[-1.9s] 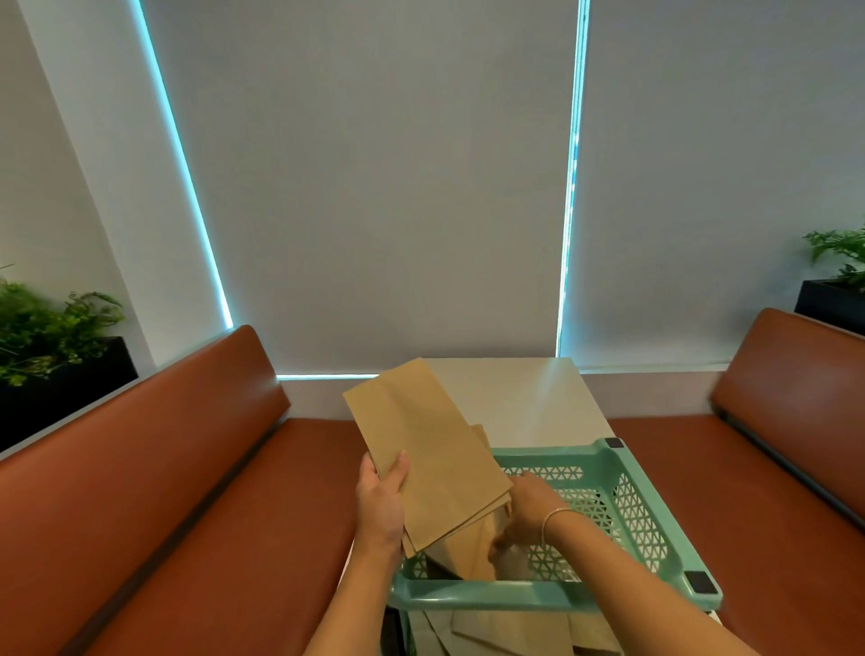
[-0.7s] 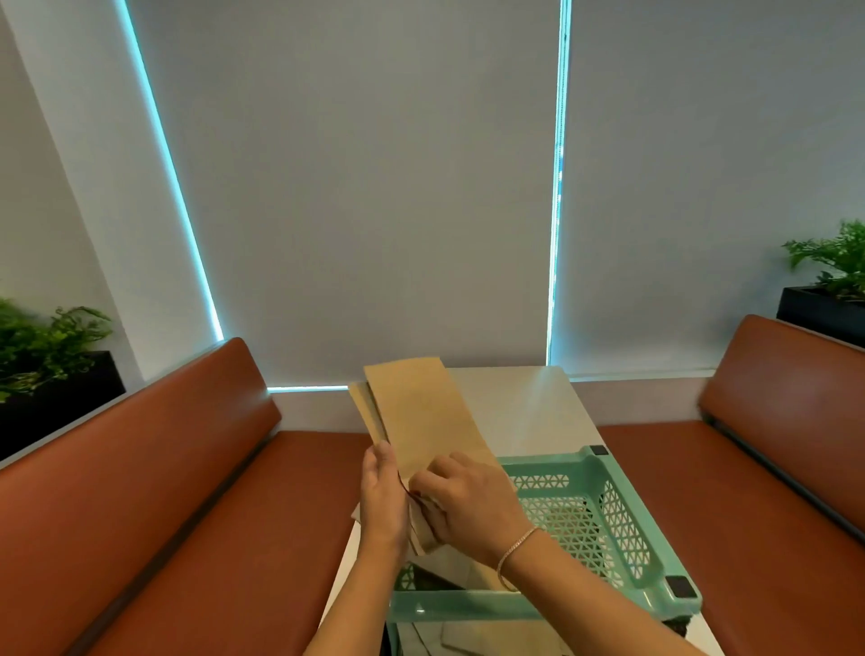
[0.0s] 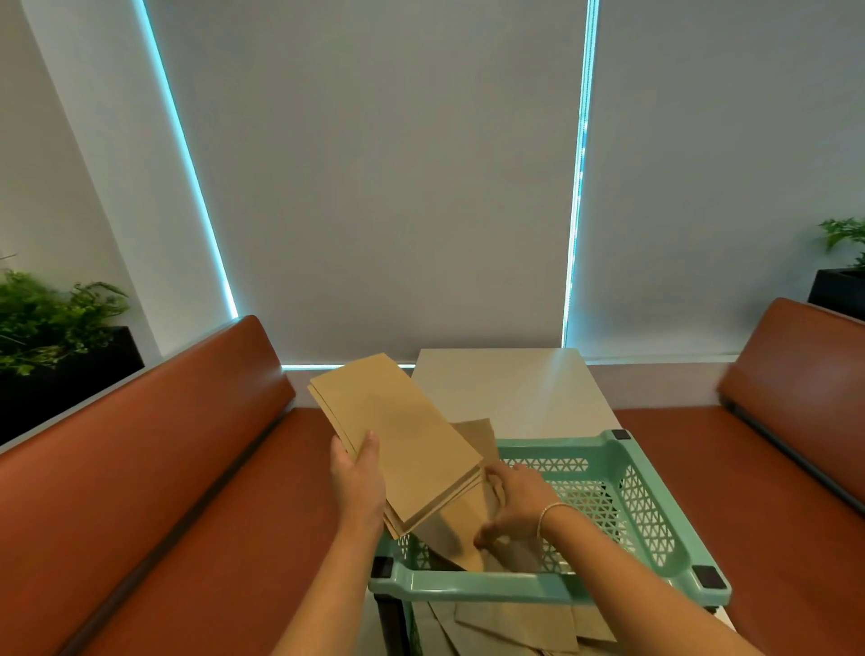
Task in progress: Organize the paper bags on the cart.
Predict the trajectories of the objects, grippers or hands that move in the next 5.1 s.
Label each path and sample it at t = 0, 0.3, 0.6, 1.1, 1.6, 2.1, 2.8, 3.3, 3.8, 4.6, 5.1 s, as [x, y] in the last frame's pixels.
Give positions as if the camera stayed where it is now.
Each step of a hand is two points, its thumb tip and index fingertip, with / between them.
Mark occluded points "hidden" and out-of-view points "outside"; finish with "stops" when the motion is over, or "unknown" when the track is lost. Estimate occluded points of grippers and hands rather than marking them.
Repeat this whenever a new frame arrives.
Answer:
stack of large brown paper bags: [396, 441] [394, 438] [437, 437] [429, 436] [568, 445] [583, 437] [569, 462] [580, 427] [594, 417] [543, 436] [500, 422]
large brown paper bag: [473, 530] [502, 494] [477, 393] hidden hidden hidden hidden hidden hidden hidden hidden
large brown paper bag: hidden hidden [463, 489] [463, 489] [463, 489] [463, 489] [463, 489] [477, 489] [488, 489] [484, 428] hidden
left hand: [371, 430]/[363, 418] [367, 428]/[359, 417] [417, 421]/[413, 410] [411, 424]/[408, 408] [540, 425]/[530, 401] [549, 424]/[543, 407] [541, 484]/[535, 451] [505, 538]/[422, 483] [479, 514]/[451, 487] [483, 412]/[491, 414] [486, 416]/[483, 407]
right hand: [471, 541]/[484, 465] [506, 462]/[509, 463] [495, 388]/[483, 384] [431, 449]/[436, 415] [586, 452]/[589, 427] [596, 439]/[602, 408] [578, 489]/[583, 470] [591, 454]/[592, 434] [597, 439]/[603, 415] [554, 449]/[554, 421] [537, 462]/[548, 448]

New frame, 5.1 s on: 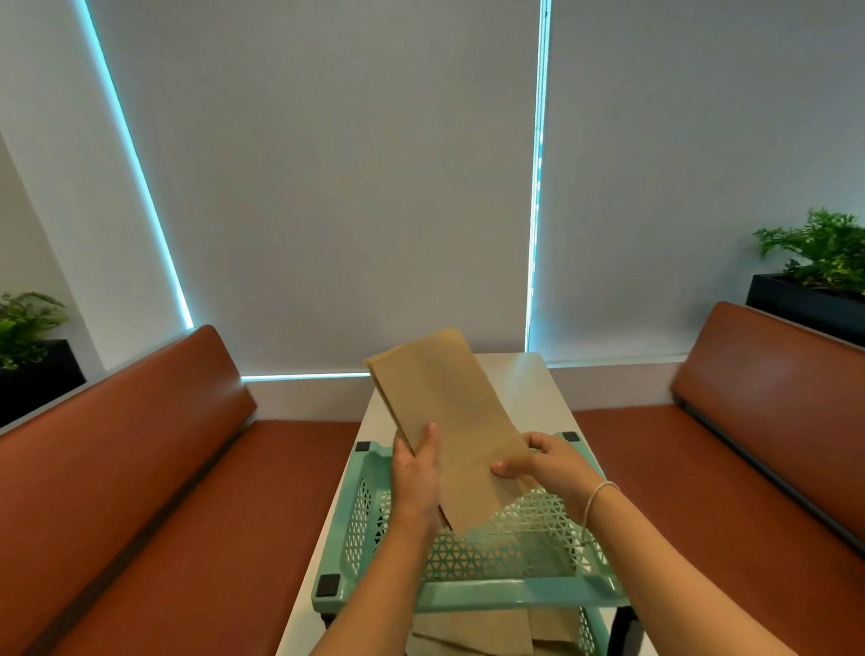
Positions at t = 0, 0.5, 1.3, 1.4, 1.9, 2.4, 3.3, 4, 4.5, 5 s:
stack of large brown paper bags: [451, 429] [485, 482] [480, 490] [479, 487] [470, 494] [466, 527] [470, 537] [470, 534] stops
left hand: [437, 424]/[434, 415] [434, 478]/[419, 450] [419, 475]/[423, 463] [419, 472]/[421, 459] [398, 506]/[395, 477] [391, 519]/[382, 525] [387, 518]/[386, 516] [404, 546]/[387, 538] [402, 577]/[389, 562] outside
right hand: [486, 468]/[498, 453] [538, 471]/[541, 437] [549, 475]/[526, 447] [551, 475]/[533, 444] [544, 490]/[530, 471] [544, 500]/[540, 517] [534, 526]/[534, 531] [545, 509]/[546, 489] [523, 606]/[513, 573] outside

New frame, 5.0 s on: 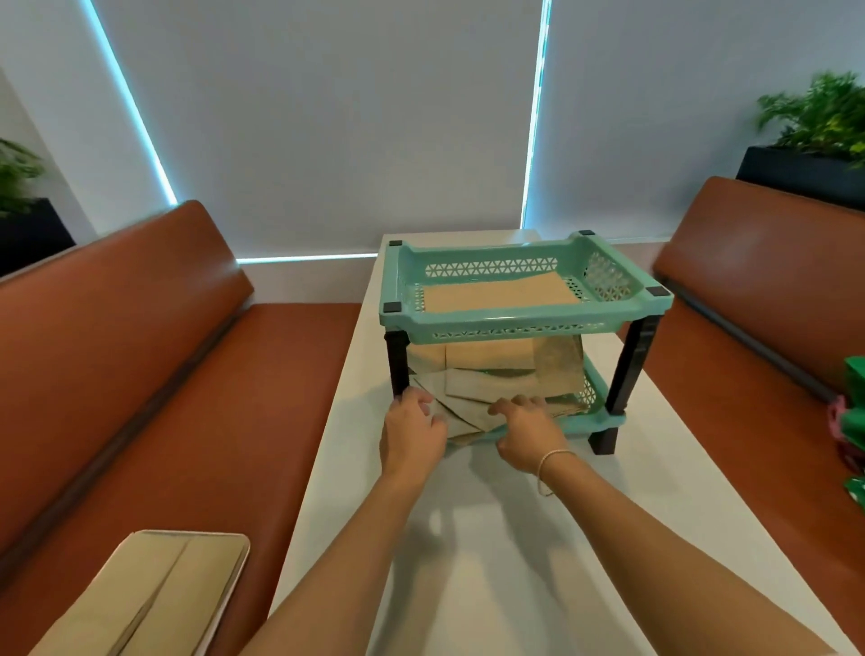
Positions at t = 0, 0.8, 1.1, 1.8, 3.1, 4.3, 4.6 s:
stack of small brown paper bags: [459, 417] [471, 400] [488, 393] [496, 405] [508, 474] [475, 456] [480, 466]
small brown paper bag: hidden hidden hidden hidden [492, 387] [506, 382] [497, 432]
left hand: [436, 413]/[431, 393] [487, 403]/[457, 375] [474, 385]/[470, 371] [508, 391]/[494, 383] [507, 459]/[493, 438] [464, 444]/[456, 431] [457, 435]/[459, 431]
right hand: [501, 434]/[490, 403] [500, 398]/[482, 391] [534, 365]/[520, 370] [532, 360]/[519, 382] [509, 410]/[501, 401] [532, 379]/[528, 382] [535, 410]/[520, 413]

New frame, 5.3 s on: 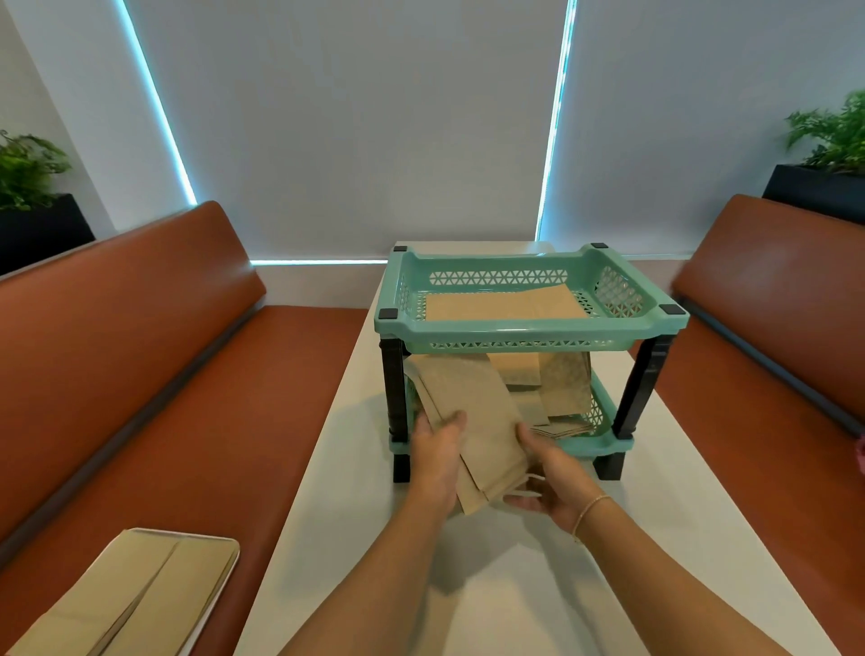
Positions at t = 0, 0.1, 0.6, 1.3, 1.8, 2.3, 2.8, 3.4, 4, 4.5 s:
stack of small brown paper bags: [470, 430] [473, 431] [477, 453] [480, 449] [489, 446] [479, 446] [481, 454] [486, 463] [487, 448] [490, 446]
small brown paper bag: [527, 406] [527, 406] [527, 406] [527, 406] [527, 406] [482, 372] [504, 374] [514, 408] [483, 401] hidden
left hand: [465, 412]/[452, 395] [477, 411]/[463, 396] [460, 383]/[448, 375] [467, 384]/[459, 385] [486, 432]/[466, 421] [468, 439]/[452, 426] [472, 447]/[462, 429] [469, 446]/[467, 439] [456, 422]/[466, 414] [467, 409]/[454, 402]
right hand: [512, 427]/[509, 439] [519, 423]/[511, 428] [505, 466]/[494, 437] [494, 477]/[483, 461] [513, 465]/[500, 455] [497, 421]/[486, 389] [520, 357]/[522, 359] [498, 396]/[490, 407] [465, 422]/[491, 367] [492, 452]/[486, 420]

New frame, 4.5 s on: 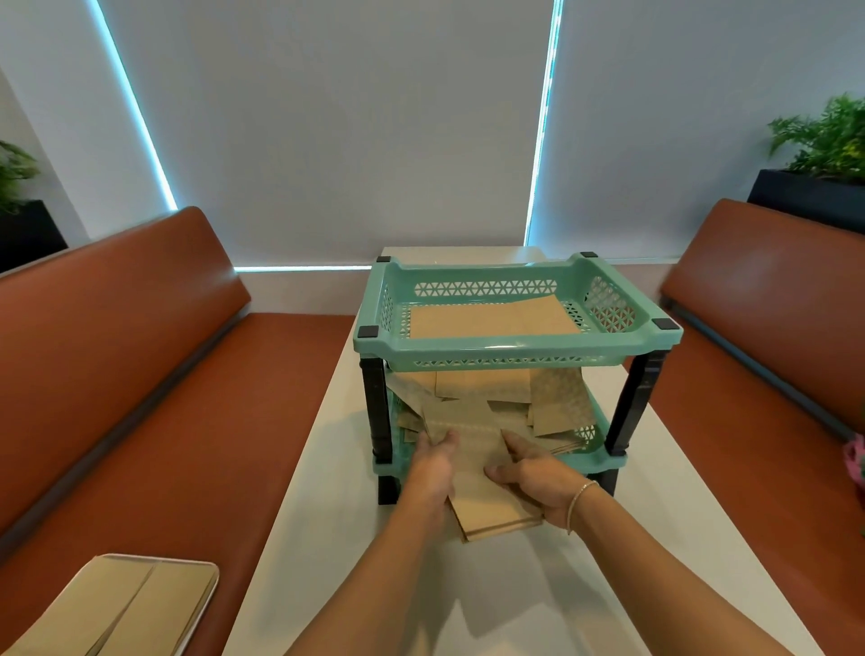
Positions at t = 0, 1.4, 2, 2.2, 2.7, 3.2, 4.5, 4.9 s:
stack of small brown paper bags: [478, 467] [456, 431] [457, 445] [452, 445] [446, 451] [476, 468] [474, 470] [482, 446]
bunch of small brown paper bags: [560, 399] [553, 400] [549, 407] [544, 406] [517, 439] hidden hidden hidden
left hand: [454, 428]/[441, 419] [458, 431]/[440, 423] [459, 439]/[439, 433] [453, 444]/[435, 435] [449, 440]/[435, 431] [461, 426]/[453, 427] [462, 396]/[434, 389] [503, 447]/[478, 435]
right hand: [481, 474]/[475, 439] [551, 394]/[572, 375] [556, 376]/[562, 365] [547, 365]/[542, 362] [525, 421]/[519, 414] [480, 436]/[476, 434] [494, 453]/[478, 454] [505, 442]/[500, 455]

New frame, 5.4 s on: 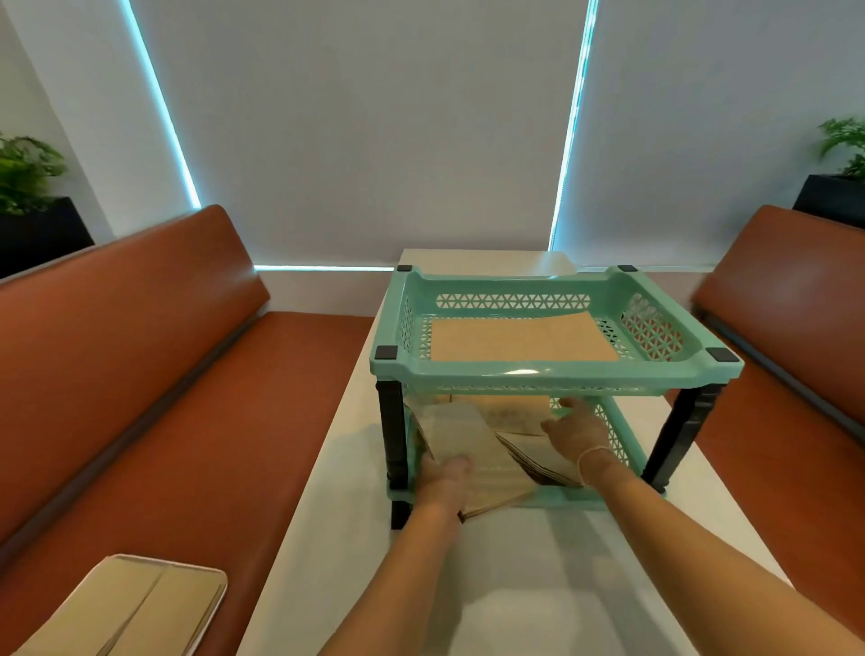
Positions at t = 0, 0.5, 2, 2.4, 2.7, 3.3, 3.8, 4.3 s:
stack of small brown paper bags: [473, 457] [473, 468] [499, 480] [503, 465] [514, 461] [548, 440] stops
bunch of small brown paper bags: [538, 453] [530, 448] [521, 462] hidden hidden hidden hidden hidden
left hand: [472, 459]/[456, 452] [468, 466]/[456, 457] [495, 461]/[474, 451] [492, 438]/[451, 438] [511, 467]/[488, 453] [480, 432]/[449, 412] [486, 436]/[449, 408] [519, 406]/[503, 420]
right hand: [547, 424]/[558, 405] [526, 430]/[538, 427] [509, 434]/[530, 411] [489, 450]/[493, 447] [512, 446]/[513, 445] [552, 429]/[556, 419] [560, 428]/[563, 418] [561, 423]/[565, 417]

